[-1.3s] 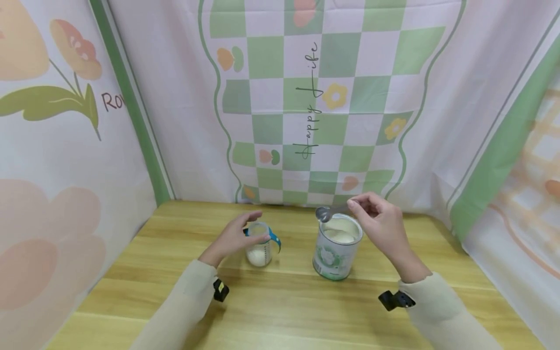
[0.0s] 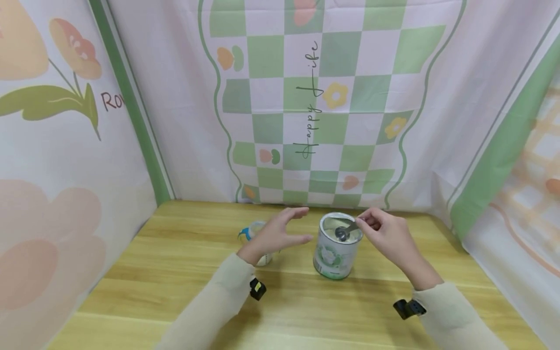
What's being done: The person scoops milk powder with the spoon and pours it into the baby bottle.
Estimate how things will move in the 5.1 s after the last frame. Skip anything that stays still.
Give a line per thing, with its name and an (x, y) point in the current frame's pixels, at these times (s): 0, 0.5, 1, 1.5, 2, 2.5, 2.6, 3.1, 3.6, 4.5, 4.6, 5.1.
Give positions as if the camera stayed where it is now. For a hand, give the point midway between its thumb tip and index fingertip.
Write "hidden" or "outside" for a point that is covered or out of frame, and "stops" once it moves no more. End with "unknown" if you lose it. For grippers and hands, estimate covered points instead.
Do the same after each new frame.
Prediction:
metal measuring spoon: (349, 229) (345, 229) (343, 230) (342, 229) (338, 229) (332, 229) (332, 229) (330, 231) (335, 230) (346, 226) stops
left hand: (323, 223) (335, 229) (343, 227) (348, 226) (348, 228) stops
right hand: (368, 222) (366, 226) (363, 225) (361, 226) (355, 224) (347, 226) (345, 226) (343, 230) (350, 226) (367, 220) stops

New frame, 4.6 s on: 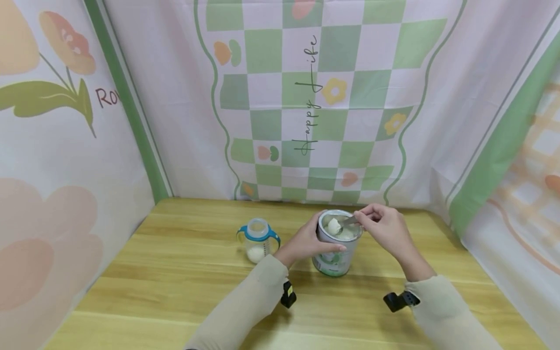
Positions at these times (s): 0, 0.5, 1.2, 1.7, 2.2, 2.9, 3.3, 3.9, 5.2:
metal measuring spoon: (345, 223) (347, 222) (348, 223) (348, 223) (354, 226) (352, 225) (352, 222) (349, 219) (308, 208)
left hand: (350, 227) (351, 228) (350, 227) (350, 227) (349, 227) (347, 225) (348, 225) (340, 223) (299, 208)
right hand: (367, 217) (370, 217) (373, 218) (375, 217) (381, 219) (380, 217) (380, 214) (378, 210) (336, 200)

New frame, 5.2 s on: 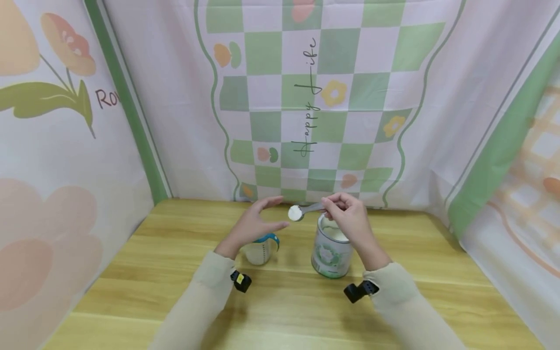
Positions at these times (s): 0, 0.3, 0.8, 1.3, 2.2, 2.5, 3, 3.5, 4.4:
metal measuring spoon: (307, 209) (296, 209) (282, 211) (273, 216) (265, 223) (265, 224) (265, 227) stops
left hand: (298, 210) (285, 212) (275, 223) (273, 230) stops
right hand: (335, 201) (323, 201) (308, 204) (297, 208) (286, 220) (286, 222) (284, 231) (288, 239) (288, 239)

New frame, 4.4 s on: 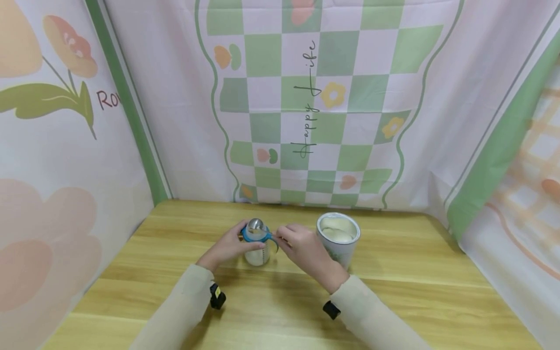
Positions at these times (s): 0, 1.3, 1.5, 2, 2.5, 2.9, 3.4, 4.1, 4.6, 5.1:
metal measuring spoon: (263, 229) (268, 223) (270, 223) (283, 219) (302, 214) (319, 214) (338, 213) (349, 222) (347, 228) (348, 232)
left hand: (272, 230) (272, 231) (272, 231) (273, 233) (274, 230) (278, 224) (287, 217) (314, 222) (332, 228) (339, 228)
right hand: (287, 239) (291, 221) (295, 219) (309, 214) (329, 208) (346, 207) (365, 207) (375, 215) (370, 222) (367, 226)

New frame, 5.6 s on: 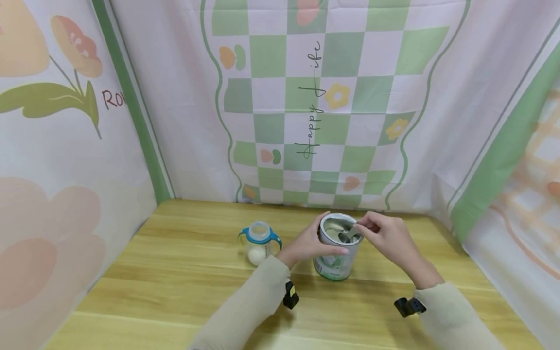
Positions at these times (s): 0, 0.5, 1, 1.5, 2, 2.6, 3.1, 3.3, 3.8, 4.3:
metal measuring spoon: (350, 233) (349, 237) (347, 237) (347, 237) (348, 230) (352, 226) (353, 226) stops
right hand: (368, 228) (366, 233) (361, 235) (363, 230) (372, 220) (378, 219) (381, 220) (381, 219) (383, 222) (383, 217)

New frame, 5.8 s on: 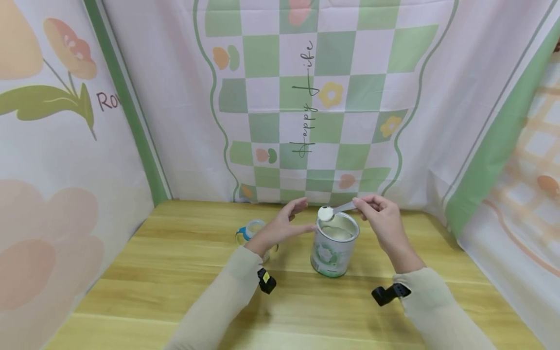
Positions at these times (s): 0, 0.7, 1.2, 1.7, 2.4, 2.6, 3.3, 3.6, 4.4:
metal measuring spoon: (338, 209) (311, 207) (290, 209) (278, 213) (268, 217) (266, 219) (263, 225) stops
left hand: (323, 211) (298, 205) (281, 208) (270, 221) (273, 229) stops
right hand: (365, 201) (338, 197) (318, 199) (303, 204) (291, 210) (288, 212) (282, 223) (280, 230) (283, 241)

